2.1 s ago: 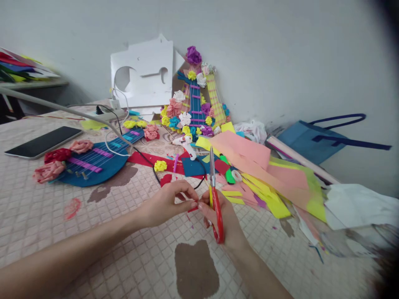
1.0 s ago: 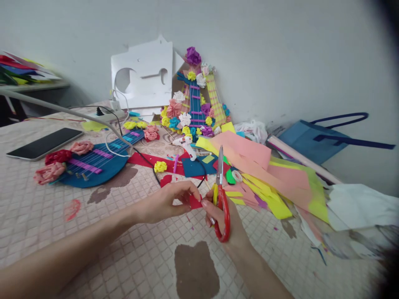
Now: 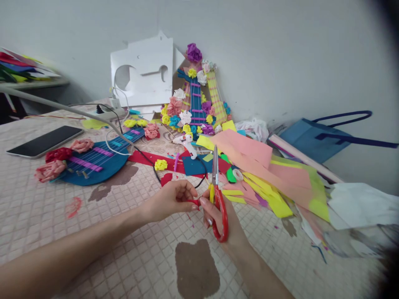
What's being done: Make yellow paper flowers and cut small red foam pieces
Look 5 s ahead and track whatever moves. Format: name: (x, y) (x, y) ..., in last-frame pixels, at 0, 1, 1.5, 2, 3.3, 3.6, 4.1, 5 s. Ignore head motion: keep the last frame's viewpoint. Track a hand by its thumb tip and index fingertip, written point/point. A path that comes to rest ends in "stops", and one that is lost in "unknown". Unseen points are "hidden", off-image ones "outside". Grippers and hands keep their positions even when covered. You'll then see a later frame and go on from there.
red and yellow handled scissors: (216, 190) (221, 190) (218, 189) (213, 191) (217, 190) (214, 191) (208, 194) (212, 192)
small red foam piece: (195, 203) (198, 202) (197, 204) (198, 210) (197, 206) (196, 207) (192, 212) (194, 204)
left hand: (199, 209)/(195, 199) (203, 204)/(195, 211) (202, 207)/(194, 212) (202, 204)/(197, 216) (202, 231)/(197, 224) (200, 201)/(191, 206) (198, 206)/(191, 210) (201, 201)/(192, 205)
right hand: (201, 199)/(204, 201) (205, 195)/(207, 198) (202, 198)/(206, 200) (198, 204)/(205, 200) (201, 201)/(208, 198) (201, 200)/(205, 199) (195, 208)/(202, 204) (197, 202)/(204, 200)

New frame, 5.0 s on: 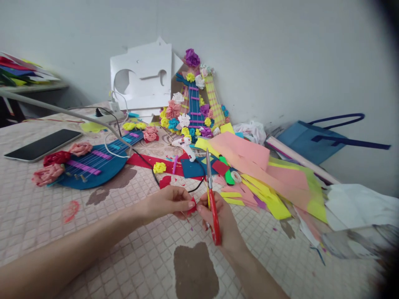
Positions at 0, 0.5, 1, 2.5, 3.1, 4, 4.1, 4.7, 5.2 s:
red and yellow handled scissors: (211, 194) (203, 202) (200, 208) stops
small red foam piece: (193, 206) (185, 186) (181, 181) (180, 180) stops
left hand: (199, 203)/(191, 207) (188, 184)/(181, 188) (183, 180)/(178, 182) (182, 178)/(176, 181) stops
right hand: (196, 204)/(203, 202) (197, 208)/(196, 213) (191, 216)/(194, 222) (193, 215)/(197, 224) (190, 217)/(199, 224) (195, 216)/(196, 225) (194, 216)/(197, 225) (191, 216)/(200, 224) (195, 217)/(197, 224)

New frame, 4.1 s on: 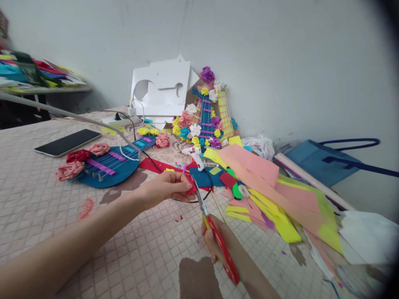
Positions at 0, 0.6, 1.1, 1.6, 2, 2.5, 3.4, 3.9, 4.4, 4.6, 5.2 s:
red and yellow handled scissors: (208, 219) (208, 219) (208, 220) (212, 218) (229, 207) (226, 208) (230, 206) (226, 207) (224, 207) (222, 212) (210, 219)
small red foam piece: (191, 188) (191, 187) (191, 188) (193, 192) (199, 210) (203, 217) (205, 212) (205, 214) (204, 213) (199, 200) (192, 179)
left hand: (195, 186)/(188, 189) (195, 186)/(187, 188) (193, 186)/(188, 189) (194, 191)/(189, 193) (204, 211)/(196, 213) (207, 216)/(199, 219) (208, 212)/(201, 219) (208, 209)/(200, 218) (208, 212)/(199, 217) (204, 201)/(196, 206) (193, 179)/(185, 182)
right hand: (205, 227)/(205, 237) (201, 228)/(207, 237) (205, 229)/(205, 237) (207, 225)/(207, 232) (208, 221)/(214, 216) (207, 222)/(213, 219) (211, 219)/(215, 216) (209, 217)/(214, 216) (207, 218)/(211, 216) (211, 214)/(211, 220) (202, 225)/(202, 234)

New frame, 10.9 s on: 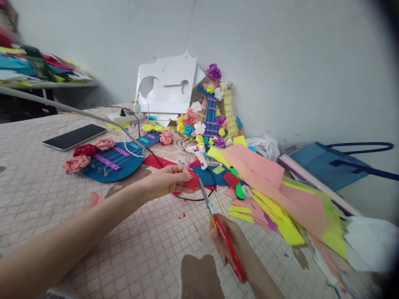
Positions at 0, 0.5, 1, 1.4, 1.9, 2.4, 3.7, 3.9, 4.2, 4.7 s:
red and yellow handled scissors: (214, 218) (223, 215) (233, 211) (234, 210) (230, 210) (228, 211) (214, 218) stops
small red foam piece: (193, 182) (200, 185) (209, 205) (212, 212) (207, 213) (206, 217) (200, 179) stops
left hand: (195, 177)/(190, 179) (199, 182)/(194, 186) (209, 201)/(201, 207) (211, 213)/(215, 200) (211, 209)/(204, 211) (213, 214)/(203, 216) (201, 177)/(194, 182) stops

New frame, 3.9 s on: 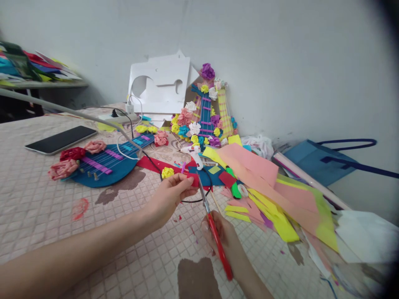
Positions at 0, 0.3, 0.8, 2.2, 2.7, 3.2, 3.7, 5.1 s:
red and yellow handled scissors: (211, 220) (211, 220) (211, 220) (213, 220) (213, 220) (213, 219) (213, 219) (224, 216)
small red foam piece: (195, 181) (194, 181) (195, 182) (194, 179) (192, 181) (192, 181) (192, 182) (202, 195)
left hand: (195, 178)/(188, 184) (195, 179)/(188, 184) (195, 179)/(188, 185) (195, 175)/(190, 180) (194, 178)/(188, 182) (195, 178)/(187, 182) (195, 178)/(188, 182) (204, 194)/(196, 198)
right hand: (197, 227)/(205, 228) (198, 226)/(206, 230) (200, 226)/(207, 231) (201, 225)/(211, 233) (205, 225)/(207, 233) (203, 222)/(209, 232) (204, 223)/(210, 233) (218, 214)/(208, 222)

